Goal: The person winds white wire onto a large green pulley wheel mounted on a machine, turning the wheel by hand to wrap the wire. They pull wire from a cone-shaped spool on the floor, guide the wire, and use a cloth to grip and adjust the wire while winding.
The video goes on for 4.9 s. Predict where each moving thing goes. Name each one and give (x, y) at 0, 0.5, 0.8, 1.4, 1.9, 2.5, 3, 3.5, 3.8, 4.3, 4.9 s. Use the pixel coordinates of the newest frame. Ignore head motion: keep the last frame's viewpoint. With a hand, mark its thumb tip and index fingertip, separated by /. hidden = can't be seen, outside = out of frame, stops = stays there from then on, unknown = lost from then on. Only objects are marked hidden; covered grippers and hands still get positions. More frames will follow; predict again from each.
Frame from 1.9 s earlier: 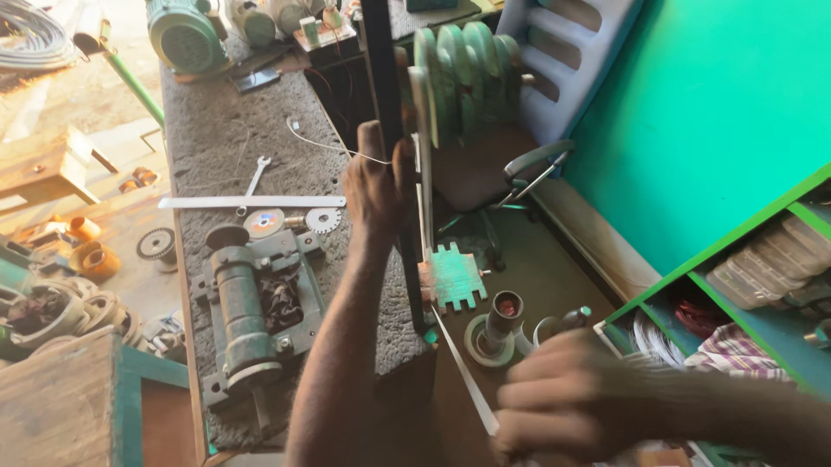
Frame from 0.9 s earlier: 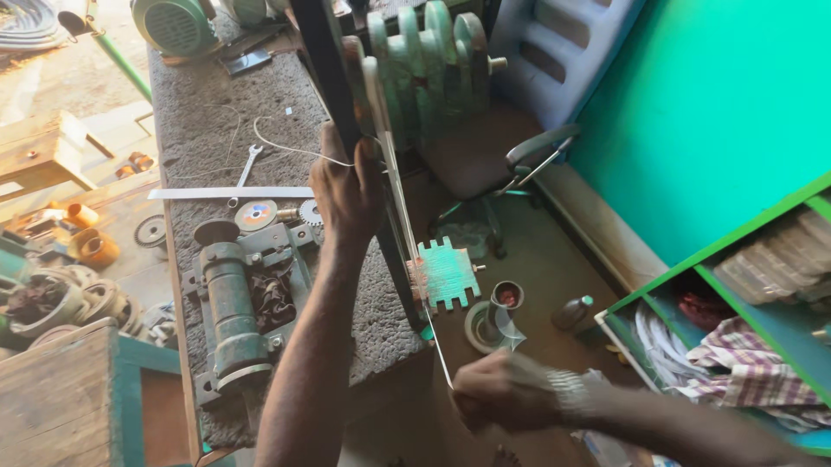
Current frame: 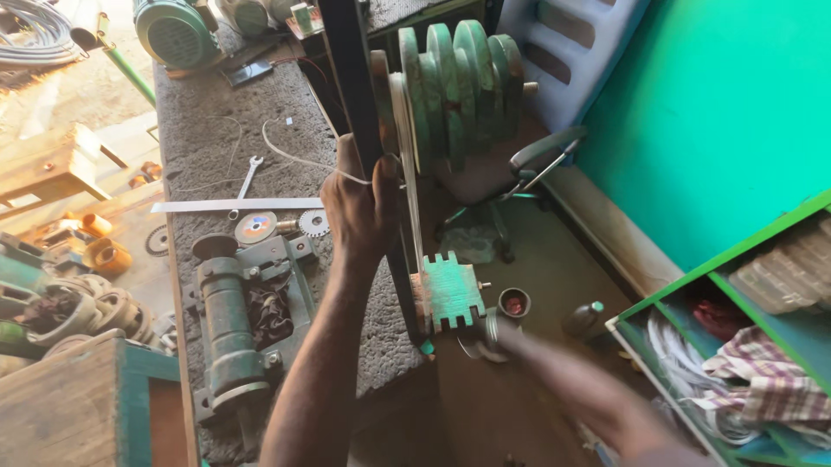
metal winding frame with green stepped pulleys: (390, 188) (413, 194) (396, 195) (411, 193) (417, 195) (370, 193) (358, 199) (355, 190) (354, 192) (394, 193) (411, 196)
white wire strand: (413, 208) (442, 202) (420, 211) (438, 207) (449, 203) (393, 219) (388, 216) (378, 218) (376, 224) (417, 211) (438, 208)
left hand: (387, 155)/(377, 140) (422, 150)/(404, 139) (397, 168)/(386, 146) (415, 153)/(402, 135) (430, 161)/(404, 139) (358, 168)/(351, 139) (347, 171)/(335, 128) (343, 171)/(335, 133) (342, 167)/(332, 128) (389, 138)/(375, 135) (419, 169)/(397, 149)
right hand: (422, 334)/(424, 331) (498, 45)/(504, 41) (417, 205)/(421, 202) (507, 338)/(501, 330) (482, 4)/outside (444, 277)/(435, 282) (454, 290)/(448, 296) (459, 302)/(462, 303) (410, 284)/(412, 282) (446, 453)/(453, 441) (431, 54)/(432, 51)

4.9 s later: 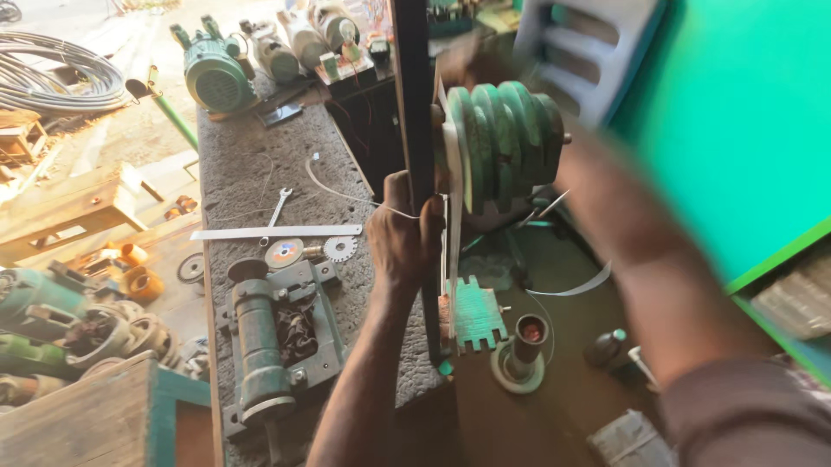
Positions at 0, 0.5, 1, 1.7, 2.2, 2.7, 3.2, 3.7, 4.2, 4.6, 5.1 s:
metal winding frame with green stepped pulleys: (430, 221) (413, 212) (436, 223) (381, 210) (399, 212) (416, 222) (391, 212) (434, 215) (386, 209) (385, 214) (412, 216)
white wire strand: (454, 233) (436, 230) (462, 235) (394, 233) (424, 229) (443, 234) (422, 238) (417, 235) (412, 231) (409, 236) (425, 234)
left hand: (436, 196)/(416, 179) (411, 174)/(397, 167) (446, 189)/(419, 173) (373, 193)/(361, 161) (395, 173)/(384, 165) (419, 194)/(405, 176) (389, 188)/(380, 169) (439, 177)/(418, 166) (380, 183)/(376, 162) (380, 188)/(377, 168) (413, 171)/(396, 166)
right hand: (447, 95)/(448, 93) (446, 412)/(453, 410) (474, 52)/(482, 51) (449, 244)/(439, 241) (483, 446)/(473, 444) (454, 90)/(457, 89) (448, 356)/(449, 355) unknown

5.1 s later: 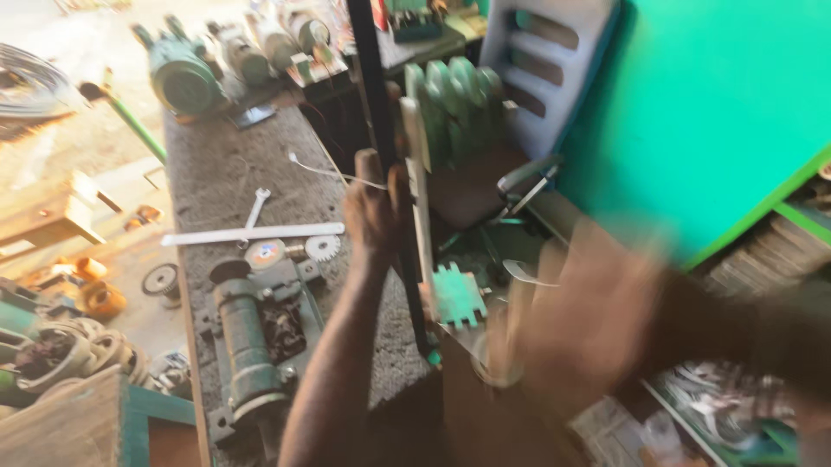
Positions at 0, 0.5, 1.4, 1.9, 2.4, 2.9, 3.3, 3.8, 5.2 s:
metal winding frame with green stepped pulleys: (399, 208) (392, 214) (430, 208) (405, 209) (410, 197) (424, 211) (389, 203) (404, 194) (396, 197)
white wire strand: (422, 214) (414, 233) (446, 214) (425, 234) (431, 215) (450, 223) (410, 231) (431, 215) (419, 219)
left hand: (399, 163)/(382, 159) (390, 186)/(381, 171) (437, 168)/(412, 159) (410, 187)/(394, 175) (411, 162)/(396, 158) (433, 180)/(412, 166) (387, 178)/(378, 157) (398, 157)/(381, 151) (393, 157)/(379, 154)
right hand: (543, 321)/(554, 310) (411, 251)/(415, 247) (520, 239)/(525, 231) (424, 195)/(426, 194) (475, 421)/(479, 423) (449, 86)/(461, 83) (424, 317)/(431, 313) (492, 344)/(507, 346) (463, 427)/(473, 416)

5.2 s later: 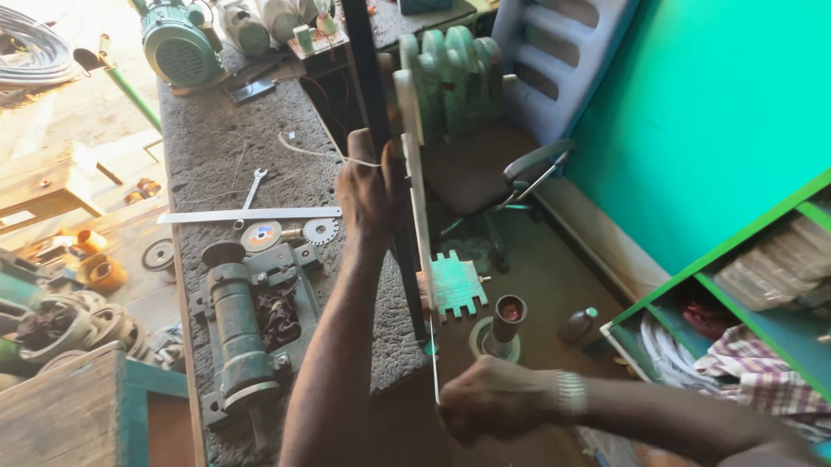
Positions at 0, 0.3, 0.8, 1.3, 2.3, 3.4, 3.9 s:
metal winding frame with green stepped pulleys: (395, 184) (414, 192) (385, 199) (417, 191) (425, 187) (426, 198) (391, 193)
white wire strand: (419, 208) (432, 209) (407, 220) (439, 202) (440, 204) (447, 212) (411, 215)
left hand: (393, 142)/(379, 137) (417, 148)/(398, 141) (390, 179)/(378, 158) (420, 152)/(402, 143) (430, 148)/(413, 143) (436, 157)/(417, 146) (393, 170)/(383, 155)
right hand: (456, 423)/(467, 413) (610, 183)/(605, 164) (422, 262)/(416, 255) (549, 380)/(564, 385) (430, 308)/(434, 306) (531, 99)/(526, 103) (416, 264)/(414, 259)

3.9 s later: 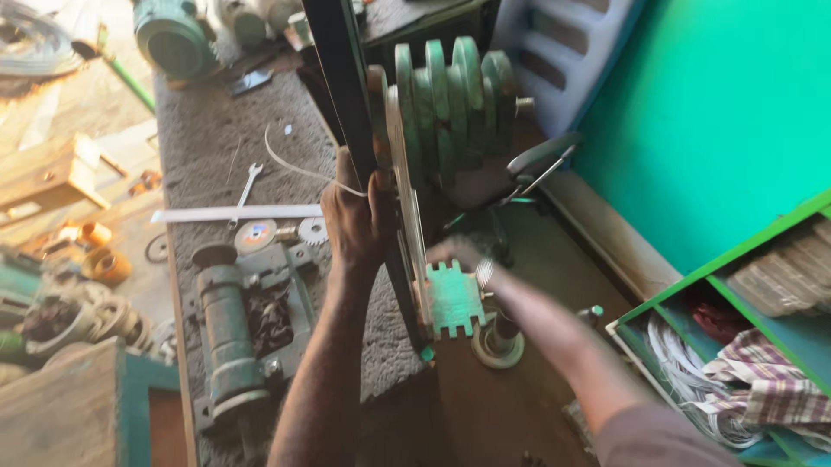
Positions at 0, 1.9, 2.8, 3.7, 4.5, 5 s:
metal winding frame with green stepped pulleys: (382, 197) (412, 207) (401, 197) (418, 188) (358, 190) (289, 179)
white wire strand: (409, 214) (442, 217) (430, 211) (437, 218) (389, 217) (323, 202)
small brown cloth: hidden hidden (470, 372) (487, 346) (456, 368) (410, 328)
left hand: (383, 173)/(374, 156) (422, 168)/(403, 150) (403, 153)/(385, 142) (413, 153)/(389, 146) (331, 148)/(322, 133) (239, 116)/(238, 88)
right hand: (413, 265)/(412, 260) (468, 23)/(468, 28) (463, 370)/(471, 368) (477, 339)/(479, 333) (461, 362)/(447, 360) (419, 328)/(413, 320)

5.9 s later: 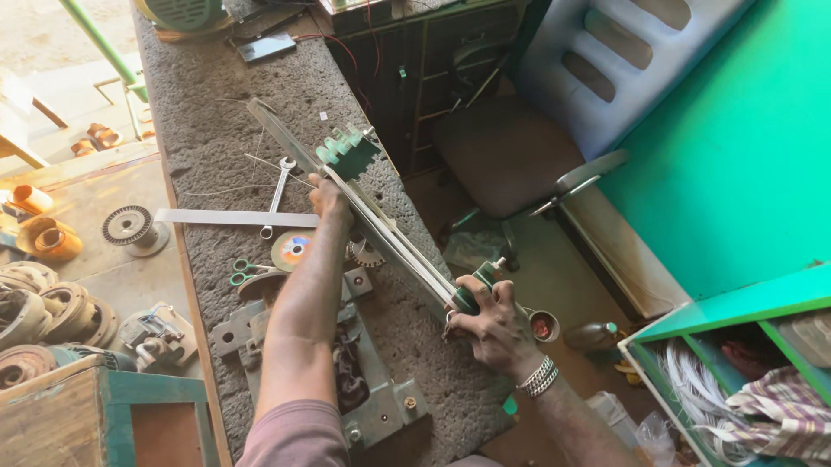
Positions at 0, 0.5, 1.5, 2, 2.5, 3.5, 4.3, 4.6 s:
white wire strand: (393, 241) (394, 238) (387, 243) (375, 237) (504, 333) stops
small brown cloth: (456, 330) (453, 328) (465, 345) (564, 405) (471, 406) hidden hidden hidden
left hand: (309, 170)/(330, 187) (314, 173)/(326, 189) (411, 260)/(403, 253) (467, 358)/(477, 339) outside (487, 349)/(485, 349) (484, 342)/(469, 329) (488, 340)/(472, 326)
right hand: (460, 328)/(448, 324) (456, 327)/(448, 324) (466, 350)/(467, 341) (561, 417)/(555, 408) (557, 434)/(554, 422) (529, 396)/(531, 375) (531, 342)/(535, 337) (505, 336)/(511, 334)

